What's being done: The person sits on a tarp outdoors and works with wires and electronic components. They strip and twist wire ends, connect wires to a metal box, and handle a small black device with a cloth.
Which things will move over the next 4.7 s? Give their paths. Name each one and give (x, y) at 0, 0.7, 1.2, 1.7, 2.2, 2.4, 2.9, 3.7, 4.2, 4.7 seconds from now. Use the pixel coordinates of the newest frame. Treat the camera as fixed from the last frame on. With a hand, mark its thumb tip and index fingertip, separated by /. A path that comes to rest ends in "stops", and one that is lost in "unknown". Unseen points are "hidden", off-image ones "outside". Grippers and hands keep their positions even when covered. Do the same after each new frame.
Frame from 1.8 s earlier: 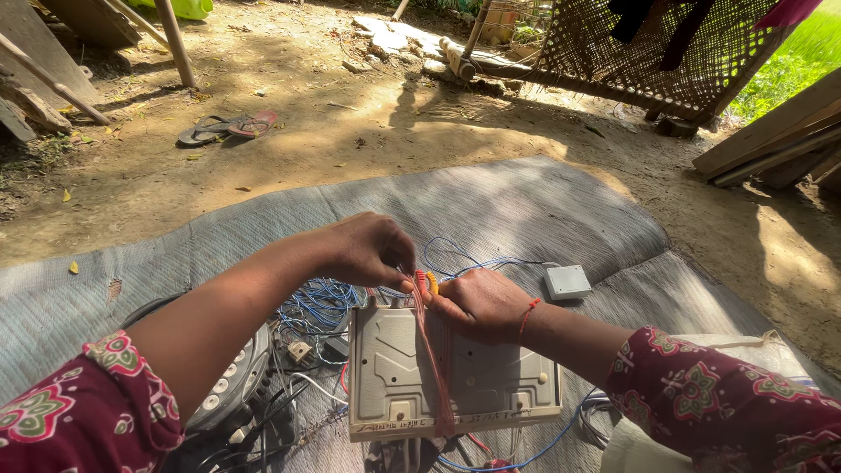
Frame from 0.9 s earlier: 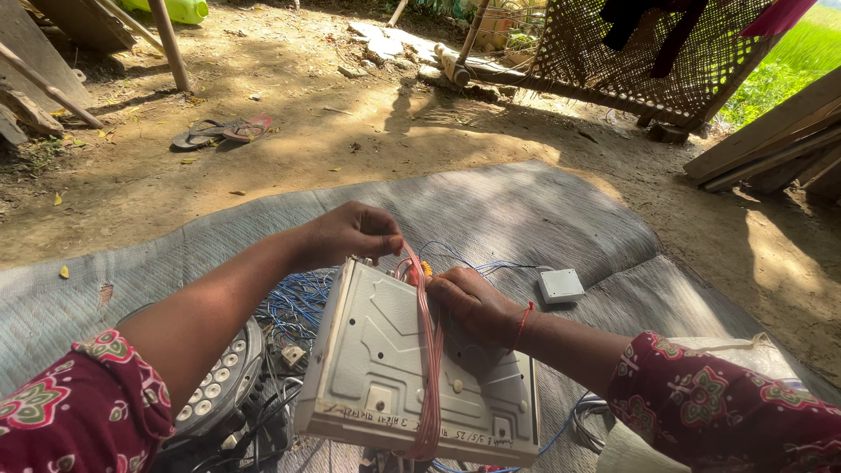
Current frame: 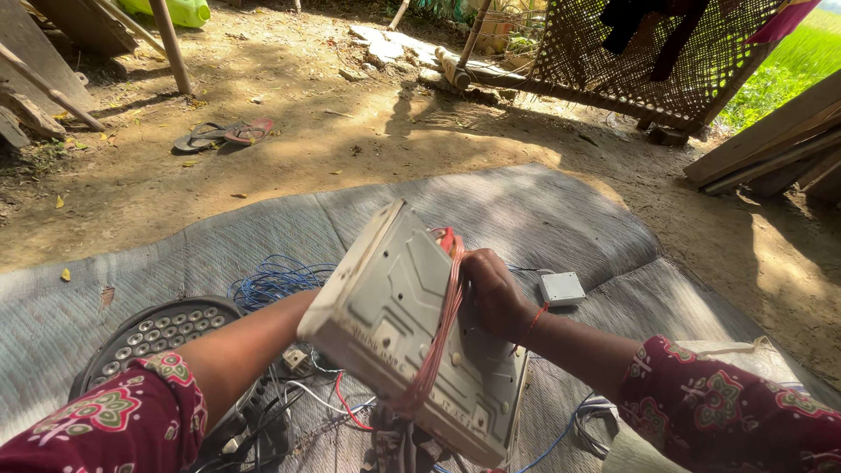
grey metal electronics box: (418, 335) (510, 268) (488, 337) (457, 408) (415, 370) (408, 340) (454, 272) (371, 298) (263, 330) (200, 353)
red and white cord: (443, 328) (491, 257) (458, 318) (440, 386) (436, 365) (426, 331) (451, 241) (367, 262) (261, 296) (201, 316)
left hand: (434, 286)/(440, 292) (427, 359)/(419, 350) (426, 323)/(406, 301) (427, 287)/(418, 276) (427, 281)/(437, 289) (424, 294)/(440, 292) (405, 331)/(429, 297) (339, 268)/(327, 286) (231, 302)/(230, 332) (168, 328)/(162, 365)
right hand: (462, 283)/(459, 271) (530, 204)/(531, 228) (473, 262)/(486, 283) (430, 324)/(452, 338) (438, 306)/(437, 294) (457, 266)/(448, 291) (510, 216)/(489, 236) (412, 281)/(404, 301) (300, 317)/(297, 322) (231, 340)/(230, 341)

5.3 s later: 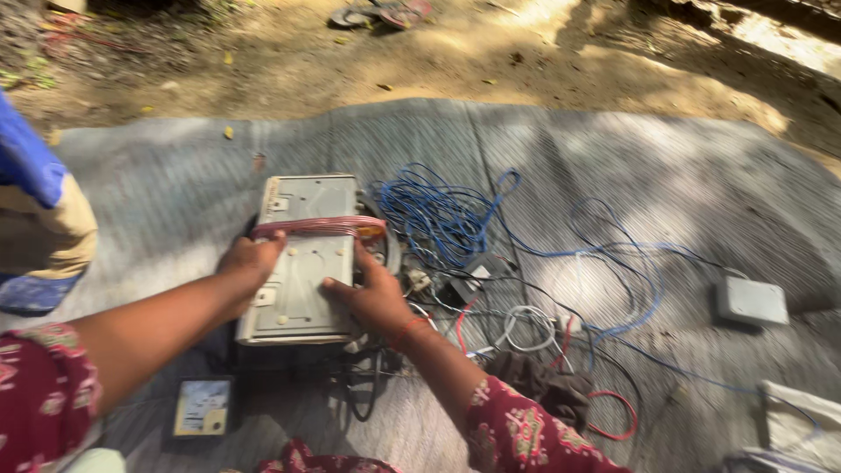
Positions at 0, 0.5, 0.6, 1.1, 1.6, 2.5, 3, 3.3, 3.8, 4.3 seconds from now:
black power adapter: (476, 276) (476, 276) (476, 276) (476, 276) (476, 276) (475, 270) (502, 255) (518, 269) (572, 303) (744, 309)
dark brown cloth: (545, 388) (545, 388) (545, 388) (545, 388) (545, 388) (545, 388) (545, 388) (545, 388) (545, 388) (508, 398)
left hand: (281, 233)/(266, 253) (283, 249)/(236, 224) (299, 244)/(246, 200) (432, 295)/(427, 239) (423, 328)/(433, 297) (417, 318)/(425, 297) (433, 312)/(444, 288) (475, 318)/(476, 292) (569, 345)/(564, 255) (777, 348)/(722, 232)
right hand: (324, 284)/(346, 238) (339, 284)/(354, 253) (353, 281)/(361, 256) (431, 285)/(437, 267) (470, 311)/(477, 298) (466, 259)/(495, 253) (495, 247)/(532, 222) (517, 264)/(558, 224) (546, 325)/(606, 230) (523, 385)/(530, 351)

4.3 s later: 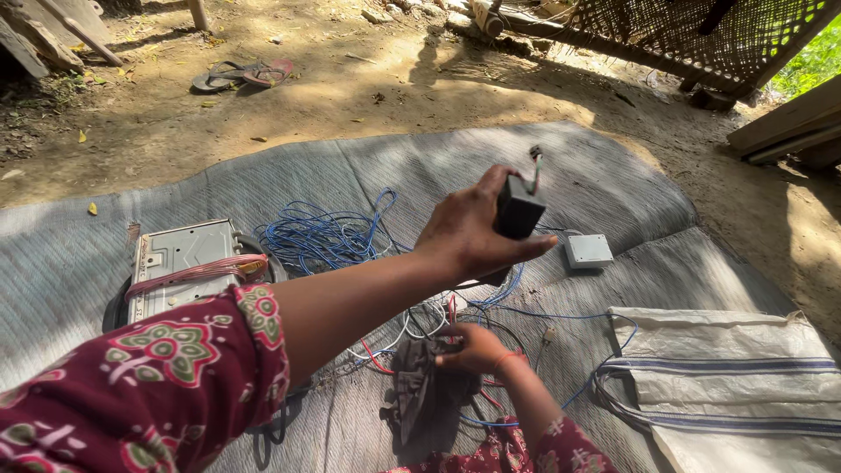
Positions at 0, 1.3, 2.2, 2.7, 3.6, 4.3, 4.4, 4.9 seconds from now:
black power adapter: (513, 223) (441, 243) (418, 256) (401, 274) (392, 289) (400, 287) stops
dark brown cloth: (431, 381) (471, 277) (448, 267) (438, 259) (433, 274) (440, 263) (443, 253) (439, 268)
left hand: (554, 250)/(513, 185) (450, 250)/(442, 222) (434, 232)/(424, 229) (417, 242)/(414, 238) (407, 248)/(410, 242) (426, 239)/(425, 251) (417, 233)/(416, 250) (418, 238)/(414, 251)
right hand: (438, 363)/(439, 334) (462, 230)/(447, 224) (430, 205)/(433, 221) (428, 217)/(429, 199) (412, 224)/(413, 228) (437, 210)/(446, 219) (439, 206)/(447, 216) (427, 213)/(435, 218)

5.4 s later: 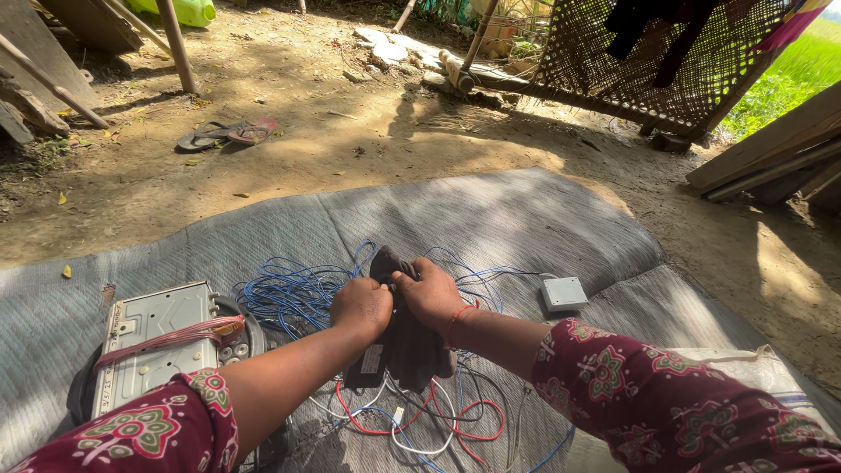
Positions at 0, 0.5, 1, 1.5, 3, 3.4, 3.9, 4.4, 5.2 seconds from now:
black power adapter: (369, 344) (374, 344) (363, 344) (377, 343) (374, 342) (374, 343) (370, 343) (369, 338) (388, 322)
left hand: (384, 288)/(380, 300) (395, 287)/(390, 301) (376, 286)/(371, 296) (399, 287)/(394, 303) (397, 284)/(392, 300) (396, 284)/(393, 300) (383, 282)/(383, 297) (385, 272)/(386, 287) (378, 249)/(388, 262)
right hand: (396, 275)/(404, 276) (404, 268)/(411, 270) (388, 281)/(400, 280) (407, 272)/(416, 280) (404, 270)/(417, 273) (406, 269)/(419, 270) (401, 269)/(411, 270) (403, 273)/(415, 273) (379, 315)/(398, 272)

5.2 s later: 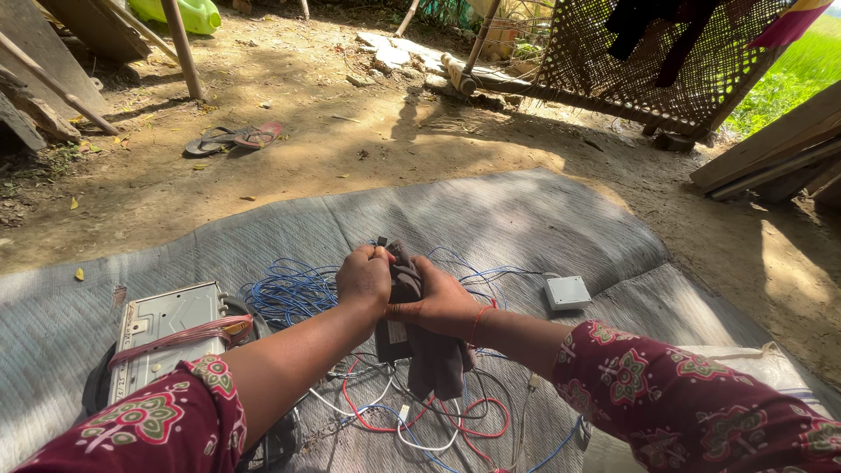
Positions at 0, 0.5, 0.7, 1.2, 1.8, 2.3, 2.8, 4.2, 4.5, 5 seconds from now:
black power adapter: (392, 322) (398, 305) (400, 304) (390, 325) (394, 321) (395, 318) (394, 320) (382, 278) (395, 289) (385, 302)
dark brown cloth: (431, 335) (434, 325) (436, 324) (428, 331) (423, 310) (424, 312) (424, 318) (423, 321) (434, 313) (428, 322)
left hand: (381, 250)/(391, 263) (407, 250)/(386, 254) (423, 269)/(401, 265) (406, 320)/(392, 295) (413, 321)/(383, 289) (408, 318)/(386, 290) (409, 320)/(383, 288) (391, 259)/(364, 258) (412, 276)/(396, 269) (397, 288)/(384, 276)
right hand: (383, 315)/(401, 272) (408, 267)/(418, 245) (405, 261)/(411, 260) (384, 291)/(400, 288) (382, 280)/(406, 278) (383, 283)/(400, 273) (383, 286)/(399, 275) (407, 259)/(410, 265) (411, 246)/(416, 247) (399, 256)/(405, 261)

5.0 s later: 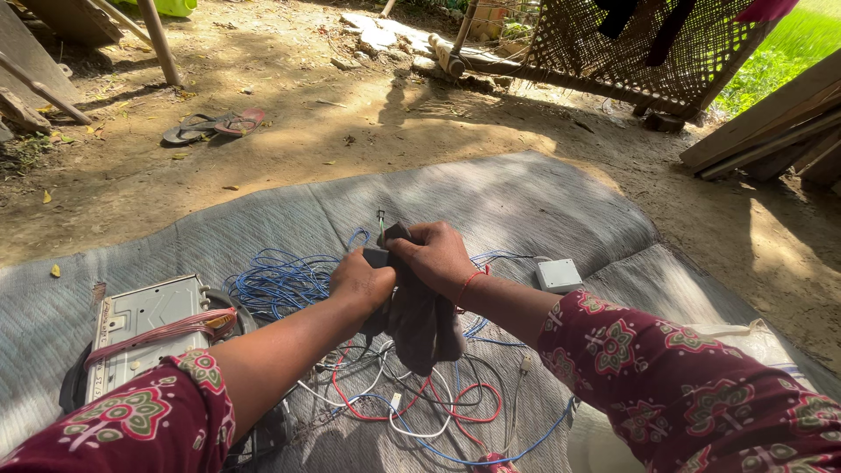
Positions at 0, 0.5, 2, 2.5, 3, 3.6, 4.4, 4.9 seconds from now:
black power adapter: (377, 289) (374, 291) (371, 281) (378, 275) (363, 257) (363, 248) (364, 246) (363, 238)
dark brown cloth: (420, 309) (412, 314) (398, 334) (404, 306) (388, 325) (388, 329) (383, 333) (383, 323)
left hand: (389, 274)/(375, 263) (390, 283)/(369, 268) (357, 218)/(378, 242) (368, 224)/(384, 244) (344, 204)/(356, 221) (340, 198)/(350, 213) (341, 194)/(348, 212) (342, 186)/(347, 205)
right hand: (390, 242)/(396, 247) (378, 249)/(385, 252) (383, 258)/(382, 244) (396, 243)/(397, 229) (381, 262)/(382, 250) (381, 260)/(380, 245) (385, 270)/(384, 256) (387, 271)/(384, 259)

